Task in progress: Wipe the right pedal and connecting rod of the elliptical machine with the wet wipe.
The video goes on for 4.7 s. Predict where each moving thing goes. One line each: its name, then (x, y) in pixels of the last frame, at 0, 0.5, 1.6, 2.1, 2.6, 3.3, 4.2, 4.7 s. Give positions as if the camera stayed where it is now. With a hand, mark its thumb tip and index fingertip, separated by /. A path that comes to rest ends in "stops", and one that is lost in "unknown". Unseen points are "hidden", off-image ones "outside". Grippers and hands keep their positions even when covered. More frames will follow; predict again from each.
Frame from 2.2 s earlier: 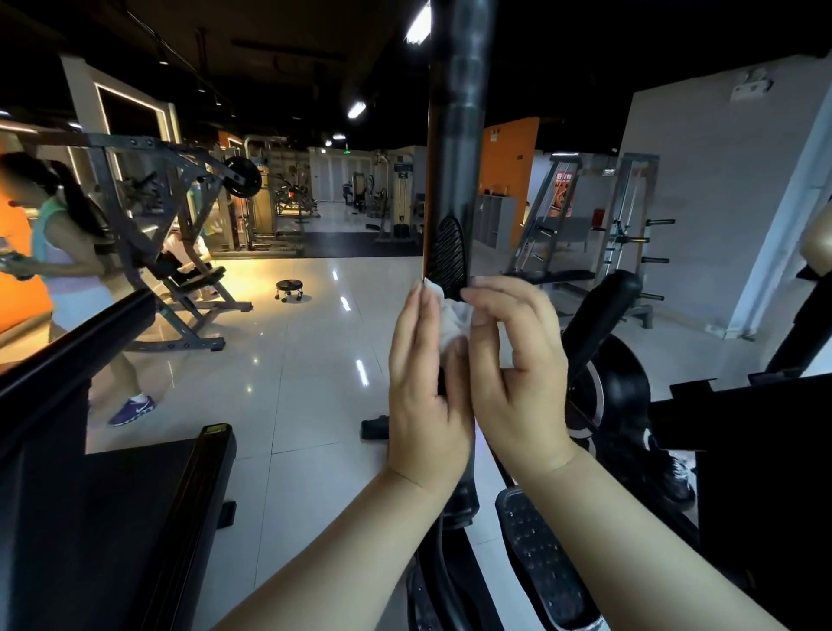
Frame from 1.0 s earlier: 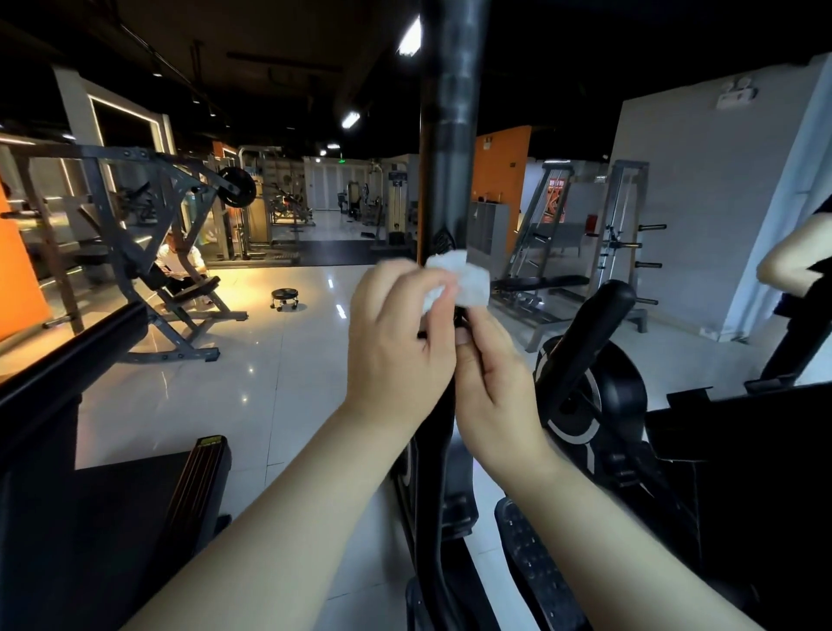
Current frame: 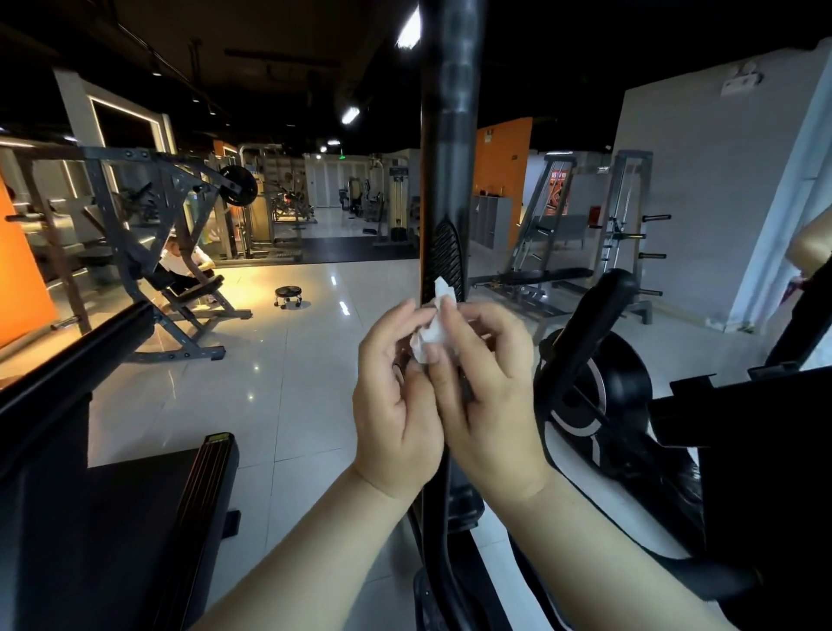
white wet wipe: (433, 325) (439, 316) (408, 300) (423, 278) (436, 294) (414, 330) (442, 327) (440, 333)
left hand: (414, 355)/(411, 302) (425, 334)/(417, 278) unknown
right hand: (440, 347)/(448, 302) (446, 327)/(443, 298) (420, 306)/(408, 308) (432, 304)/(413, 293) (465, 300)/(454, 287) (427, 352)/(426, 322) (463, 335)/(454, 320) (448, 352)/(440, 326)

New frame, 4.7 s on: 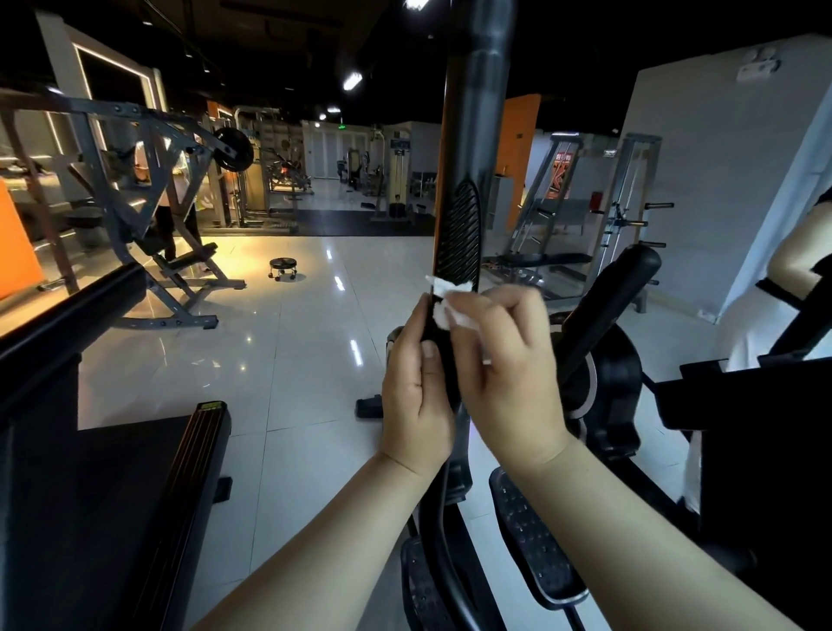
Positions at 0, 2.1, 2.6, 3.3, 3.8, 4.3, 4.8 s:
white wet wipe: (452, 302) (462, 190) (456, 201) (469, 75) outside outside outside
left hand: (423, 338)/(423, 298) (430, 241)/(421, 187) (431, 239)/(428, 190) (457, 103)/(438, 4) (466, 48)/outside (476, 27)/outside (463, 68)/outside
right hand: (460, 321)/(453, 294) (491, 199)/(484, 178) (465, 227)/(448, 211) (479, 89)/(473, 62) outside outside (470, 28)/(438, 1)

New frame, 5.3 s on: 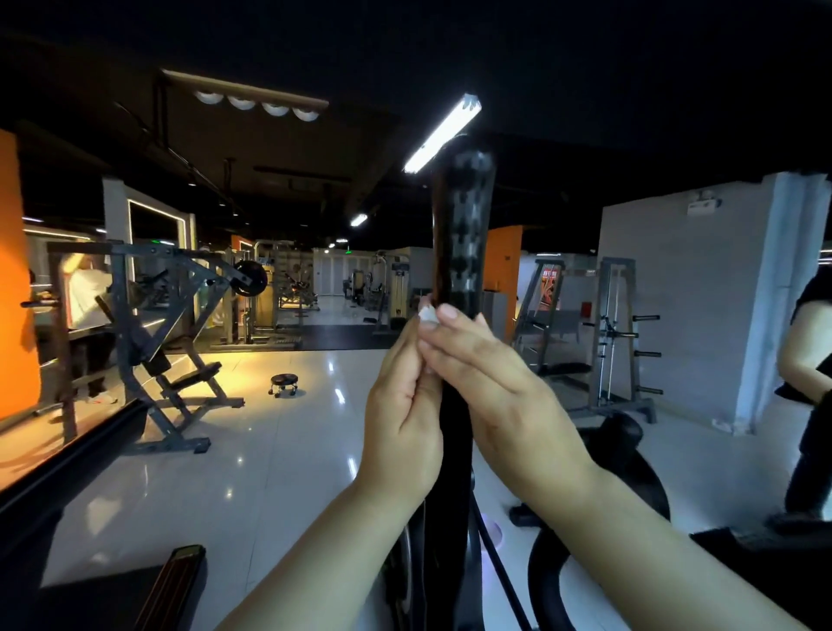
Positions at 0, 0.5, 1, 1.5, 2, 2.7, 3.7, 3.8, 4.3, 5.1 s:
white wet wipe: (429, 315) (439, 395) (441, 478) (457, 485) (455, 443) (451, 421) (461, 442) (456, 445) (426, 506) (433, 532)
left hand: (432, 355)/(430, 306) (422, 409)/(420, 357) (425, 417)/(415, 367) (425, 420)/(420, 363) (437, 390)/(452, 346) (426, 373)/(447, 340) (419, 405)/(435, 362) (423, 396)/(439, 358) (439, 401)/(448, 357) (445, 435)/(455, 392)
right hand: (448, 369)/(430, 333) (483, 435)/(452, 397) (445, 498)/(423, 495) (463, 477)/(471, 458) (465, 450)/(478, 423) (458, 423)/(462, 406) (476, 449)/(472, 429) (465, 453)/(466, 438) (436, 507)/(429, 485) (443, 534)/(440, 504)

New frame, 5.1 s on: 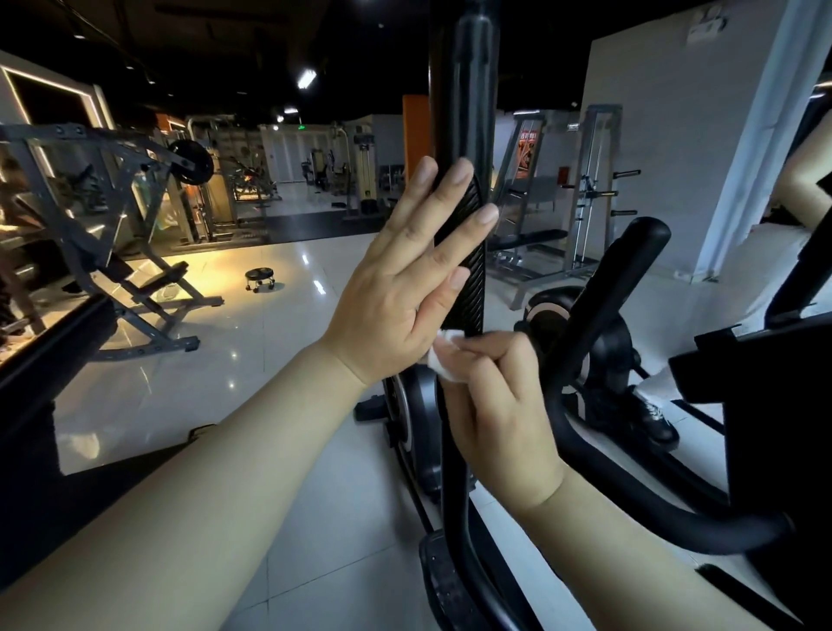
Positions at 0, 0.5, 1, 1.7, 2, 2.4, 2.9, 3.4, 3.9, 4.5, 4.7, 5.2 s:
white wet wipe: (447, 355) (477, 345) (459, 359) (462, 361) (469, 366) (461, 390) (470, 387) (480, 345) (470, 314) (461, 320) (466, 267) (467, 209)
left hand: (455, 251)/(464, 201) (450, 269)/(463, 216) (449, 279)/(461, 225) (451, 292)/(460, 235) (449, 303)/(458, 246) (447, 310)/(455, 255) (443, 314)/(450, 258) (443, 320)/(444, 261) (441, 329)/(436, 268) (447, 319)/(443, 289) (431, 257)/(431, 241) (437, 212)/(437, 201)
right hand: (458, 357)/(453, 327) (477, 354)/(479, 339) (467, 365)/(463, 347) (478, 364)/(468, 345) (483, 362)/(480, 347) (472, 384)/(469, 367) (482, 380)/(483, 368) (491, 340)/(491, 329) (469, 309)/(480, 307) (510, 287)/(495, 259) (503, 270)/(501, 221) (481, 288)/(493, 230)

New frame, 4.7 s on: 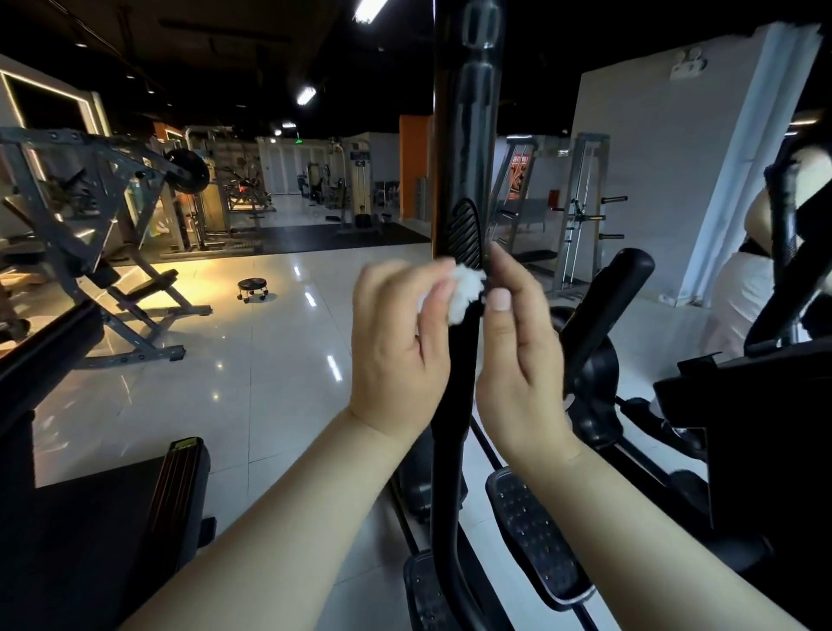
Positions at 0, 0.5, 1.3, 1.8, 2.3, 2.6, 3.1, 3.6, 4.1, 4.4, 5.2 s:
white wet wipe: (462, 291) (465, 238) (465, 226) (462, 234) (467, 234) (444, 259) (455, 267) (426, 284) (436, 296) (445, 291) (473, 275)
left hand: (428, 282)/(429, 265) (436, 240)/(436, 229) (432, 248)/(437, 227) (453, 251)/(457, 234) (460, 259)/(462, 234) (429, 282)/(432, 266) (443, 278)/(447, 245) (416, 293)/(417, 258) (430, 306)/(433, 272) (443, 305)/(450, 273) (462, 301)/(471, 274)
right hand: (497, 296)/(495, 250) (475, 312)/(488, 256) (473, 295)/(496, 240) (472, 300)/(487, 246) (472, 305)/(489, 246) (473, 312)/(497, 256) (473, 313)/(495, 258) (473, 319)/(490, 263) (471, 326)/(488, 273) (474, 326)/(482, 273) (473, 341)/(479, 288)

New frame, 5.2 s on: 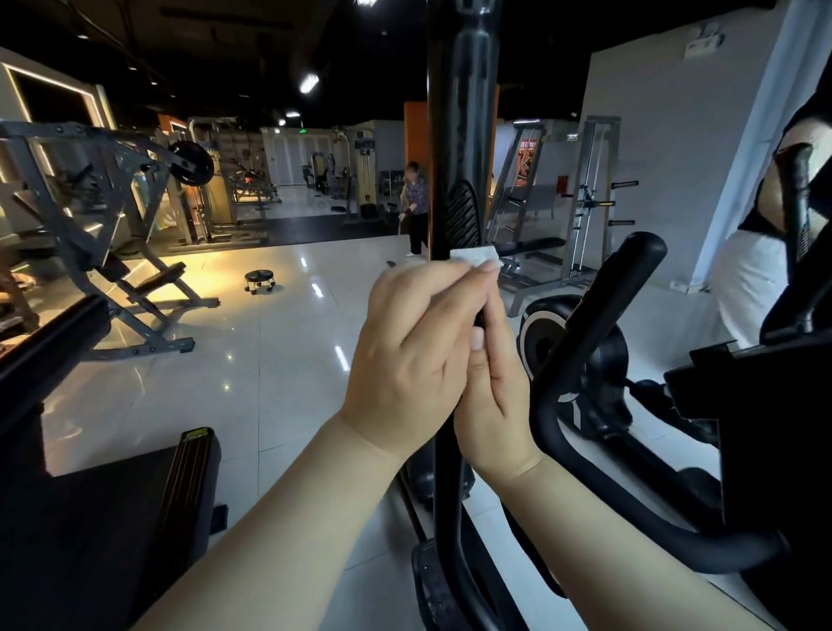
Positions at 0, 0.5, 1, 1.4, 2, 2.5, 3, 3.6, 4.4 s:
white wet wipe: (473, 261) (459, 282) (456, 293) (449, 299) (422, 351) (424, 394) (431, 410) (442, 377) (455, 386)
left hand: (462, 288)/(472, 261) (453, 312)/(463, 282) (454, 322)/(462, 293) (456, 328)/(466, 306) (427, 363)/(435, 348) (435, 408)/(443, 400) (442, 419)/(446, 408) (439, 382)/(446, 372) (413, 410)/(443, 361)
right hand: (474, 330)/(481, 275) (474, 338)/(481, 283) (473, 344)/(482, 288) (474, 351)/(489, 295) (475, 365)/(484, 309) (474, 379)/(479, 321) (476, 376)/(478, 325) (479, 375)/(485, 321) (459, 398)/(468, 363)

